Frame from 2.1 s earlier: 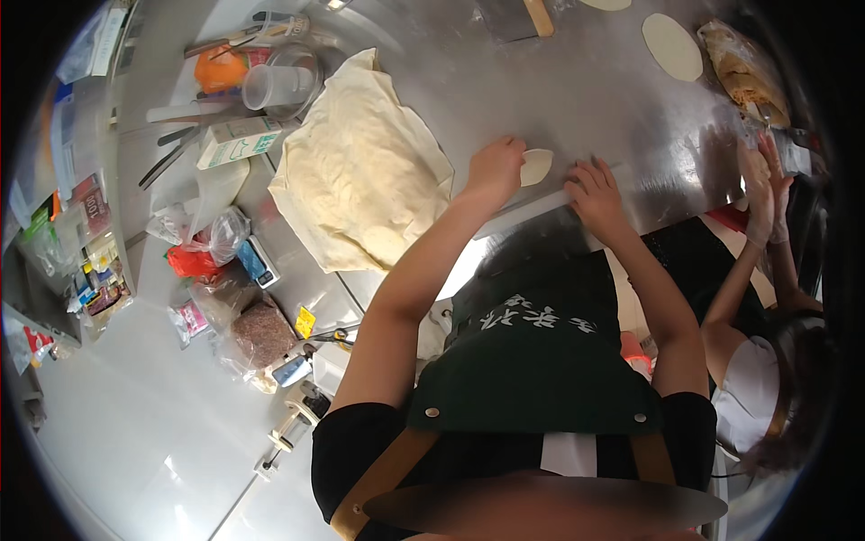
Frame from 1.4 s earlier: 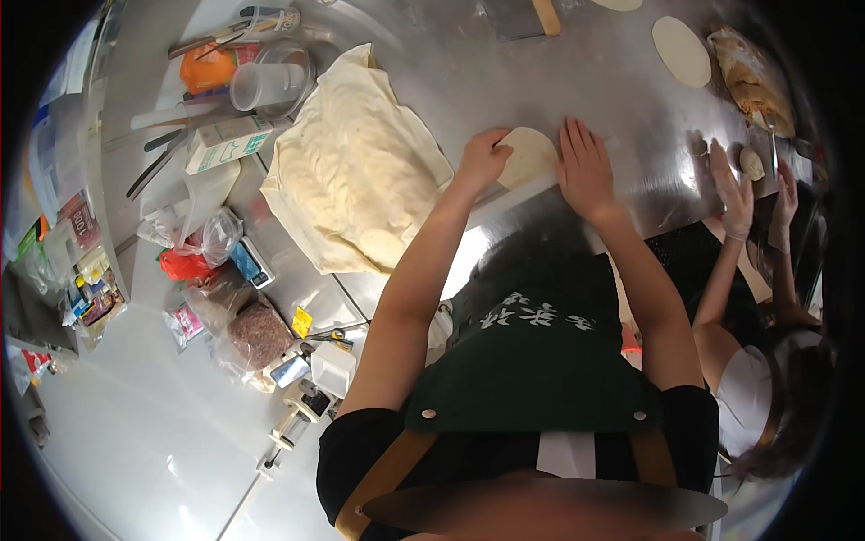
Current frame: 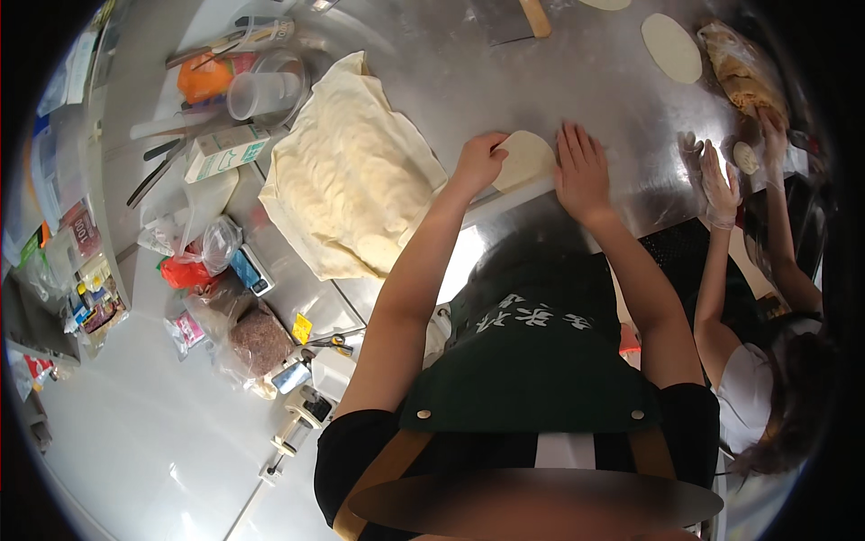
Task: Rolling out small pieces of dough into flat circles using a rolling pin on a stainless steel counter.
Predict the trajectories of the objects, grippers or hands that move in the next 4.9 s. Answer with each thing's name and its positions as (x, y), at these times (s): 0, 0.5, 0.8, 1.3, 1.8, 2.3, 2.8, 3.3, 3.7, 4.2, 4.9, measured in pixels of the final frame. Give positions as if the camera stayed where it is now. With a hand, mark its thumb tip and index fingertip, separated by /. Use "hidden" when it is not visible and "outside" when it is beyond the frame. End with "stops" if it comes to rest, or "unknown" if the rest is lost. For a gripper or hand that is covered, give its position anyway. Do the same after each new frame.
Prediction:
white rolling pin: (530, 192) (540, 206) (535, 203) (529, 191) (538, 210) (538, 209) (527, 204) (526, 187) (522, 168) (530, 219) (525, 182)
left hand: (505, 149)/(508, 137) (520, 166)/(516, 152) (499, 159)/(498, 149) (503, 153)/(504, 137) (515, 165)/(514, 154) (500, 158)/(495, 143) (503, 146)/(500, 136) (505, 144)/(501, 135) (507, 142)/(505, 134) (515, 164)/(511, 150) (497, 150)/(500, 137)
right hand: (552, 158)/(561, 127) (574, 202)/(574, 178) (580, 201)/(578, 185) (548, 157)/(556, 129) (575, 202)/(574, 180) (579, 209)/(576, 192) (565, 201)/(561, 186) (555, 184)/(554, 167) (538, 133)/(547, 103) (565, 212)/(563, 196) (542, 144)/(550, 120)

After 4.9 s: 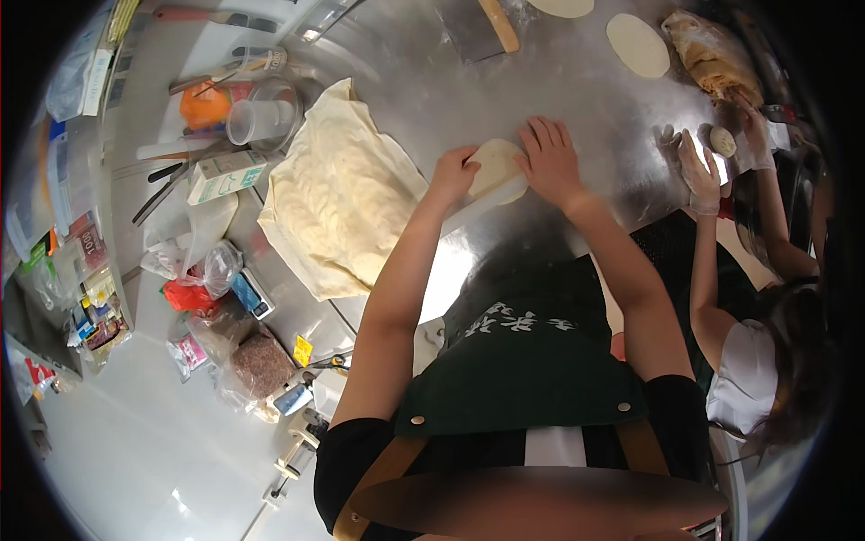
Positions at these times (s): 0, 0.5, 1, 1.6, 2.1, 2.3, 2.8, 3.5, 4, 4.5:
flat round dough wrapper: (496, 172) (496, 171) (507, 181) (504, 172) (507, 173) (519, 180) (495, 175) (507, 180) (497, 171) (507, 181)
white rolling pin: (506, 192) (503, 186) (525, 233) (514, 200) (517, 214) (527, 231) (501, 190) (520, 223) (507, 201) (509, 183)
left hand: (478, 165)/(480, 153) (486, 160)/(486, 151) (490, 171)/(486, 164) (485, 166)/(489, 152) (495, 168)/(490, 158) (509, 182)/(506, 172) (477, 172)/(478, 156) (499, 180)/(493, 170) (480, 173)/(474, 158) (500, 170)/(497, 158)
right hand: (519, 155)/(524, 131) (516, 155)/(521, 121) (568, 227)/(563, 212) (542, 177)/(546, 150) (553, 205)/(552, 180) (569, 223)/(563, 205) (518, 169)/(520, 144) (555, 214)/(549, 194) (544, 191)/(539, 173) (512, 139)/(519, 105)

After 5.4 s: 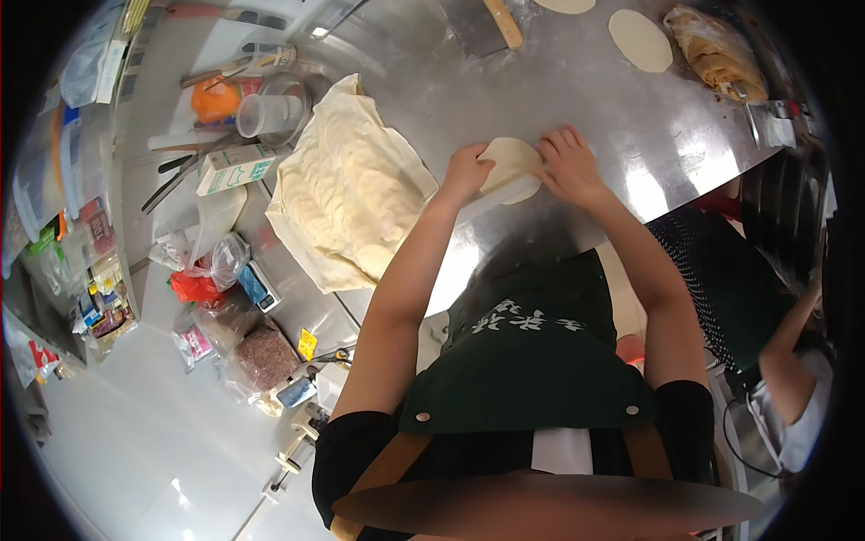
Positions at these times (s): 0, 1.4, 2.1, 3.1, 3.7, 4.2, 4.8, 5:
white rolling pin: (518, 187) (512, 185) (531, 220) (506, 169) (528, 210) (510, 187) (526, 199) (541, 217)
left hand: (492, 162)/(492, 151) (484, 165)/(488, 154) (508, 173)/(504, 163) (495, 158)/(493, 142) (480, 168)/(476, 154) (493, 151)/(486, 144) (501, 157)/(497, 143) (500, 170)/(498, 158)
right hand: (540, 168)/(541, 147) (526, 163)/(530, 137) (567, 212)/(564, 190) (512, 123)/(513, 92) (567, 205)/(565, 188) (525, 150)/(530, 126) (555, 190)/(552, 164) (572, 212)/(569, 196)

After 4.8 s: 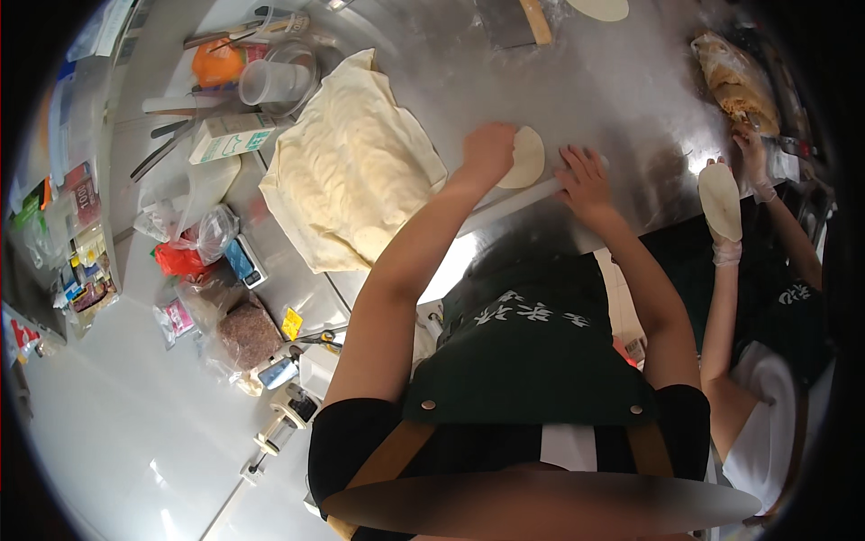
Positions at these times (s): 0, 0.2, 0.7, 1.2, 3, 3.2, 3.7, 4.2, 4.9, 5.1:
white rolling pin: (531, 195) (545, 214) (522, 175) (517, 152) (538, 203) (542, 210) (518, 183) (522, 189) (521, 175) (521, 183)
left hand: (512, 151)/(509, 136) (513, 164)/(511, 152) (496, 143)/(497, 132) (504, 143)/(504, 132) (515, 156)/(510, 141) (497, 160)/(493, 146) (497, 141)/(493, 131) (503, 151)/(499, 140) (495, 140)/(487, 127) (505, 140)/(498, 132)
right hand: (561, 190)/(562, 164) (576, 213)/(575, 198) (537, 150)/(542, 125) (531, 126)/(539, 94) (567, 200)/(567, 178) (578, 210)/(581, 194) (541, 163)/(547, 136) (549, 178)/(551, 145) (549, 166)/(549, 145) (549, 155)/(557, 132)

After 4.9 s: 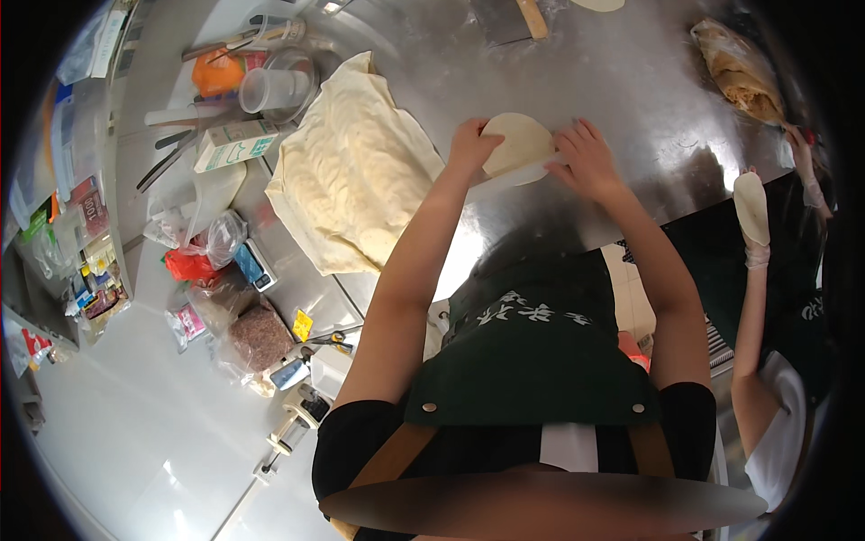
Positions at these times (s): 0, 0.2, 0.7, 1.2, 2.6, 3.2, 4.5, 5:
white rolling pin: (527, 173) (526, 179) (529, 188) (532, 190) (529, 188) (519, 158) (516, 154) (537, 185)
left hand: (500, 138)/(492, 124) (510, 137)/(503, 129) (512, 138)/(505, 127) (497, 142)/(494, 131) (488, 158)/(483, 141) (504, 150)/(497, 138) (505, 141)/(496, 127) (515, 150)/(505, 137)
right hand: (555, 163)/(555, 142) (555, 152)/(563, 128) (558, 180)/(565, 150) (573, 184)/(570, 164) (566, 186)/(563, 167) (525, 113)/(528, 81) (532, 136)/(539, 104) (569, 183)/(567, 160)

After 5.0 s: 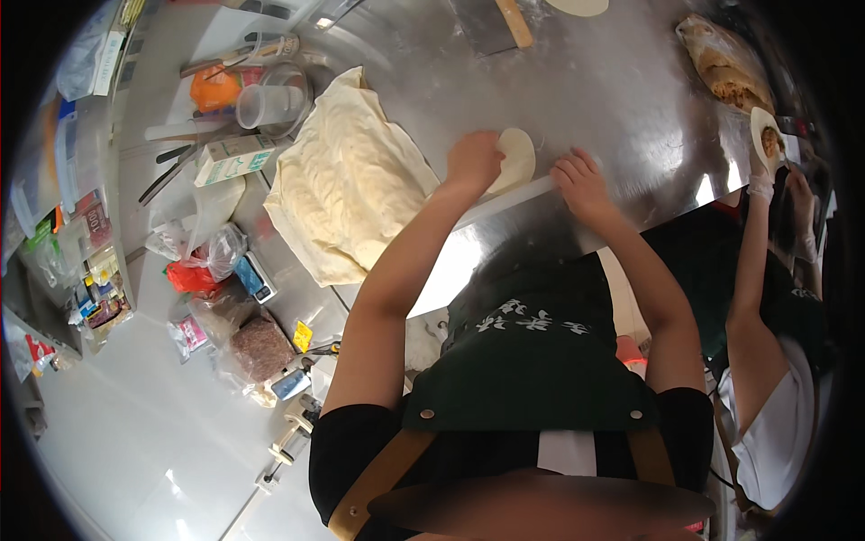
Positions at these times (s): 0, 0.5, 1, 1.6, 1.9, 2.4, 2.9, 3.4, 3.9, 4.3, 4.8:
flat round dough wrapper: (508, 161) (506, 158) (512, 160) (520, 166) (512, 161) (511, 166) (516, 160) (553, 193) (607, 51) outside outside
white rolling pin: (524, 192) (514, 184) (511, 147) (533, 231) (522, 180) (511, 174) (529, 204) (544, 231) (544, 231) (544, 231) (527, 249)
left hand: (502, 158)/(492, 146) (485, 146)/(478, 141) (496, 143)/(490, 136) (503, 162)/(496, 155) (488, 146)/(485, 139) (482, 143)/(489, 137) (495, 152)/(488, 146) (537, 195)/(534, 187) (571, 39)/(563, 29) (483, 172)/(481, 165) (377, 270)/(364, 276)
right hand: (558, 188)/(554, 165) (546, 174)/(541, 156) (517, 107)/(523, 75) (581, 224)/(577, 206) (561, 175)/(559, 153) (539, 144)/(542, 115) (562, 203)/(573, 166) (559, 197)/(548, 169) (620, 42)/(619, 47) (575, 186)/(584, 165) (586, 227)/(579, 211)

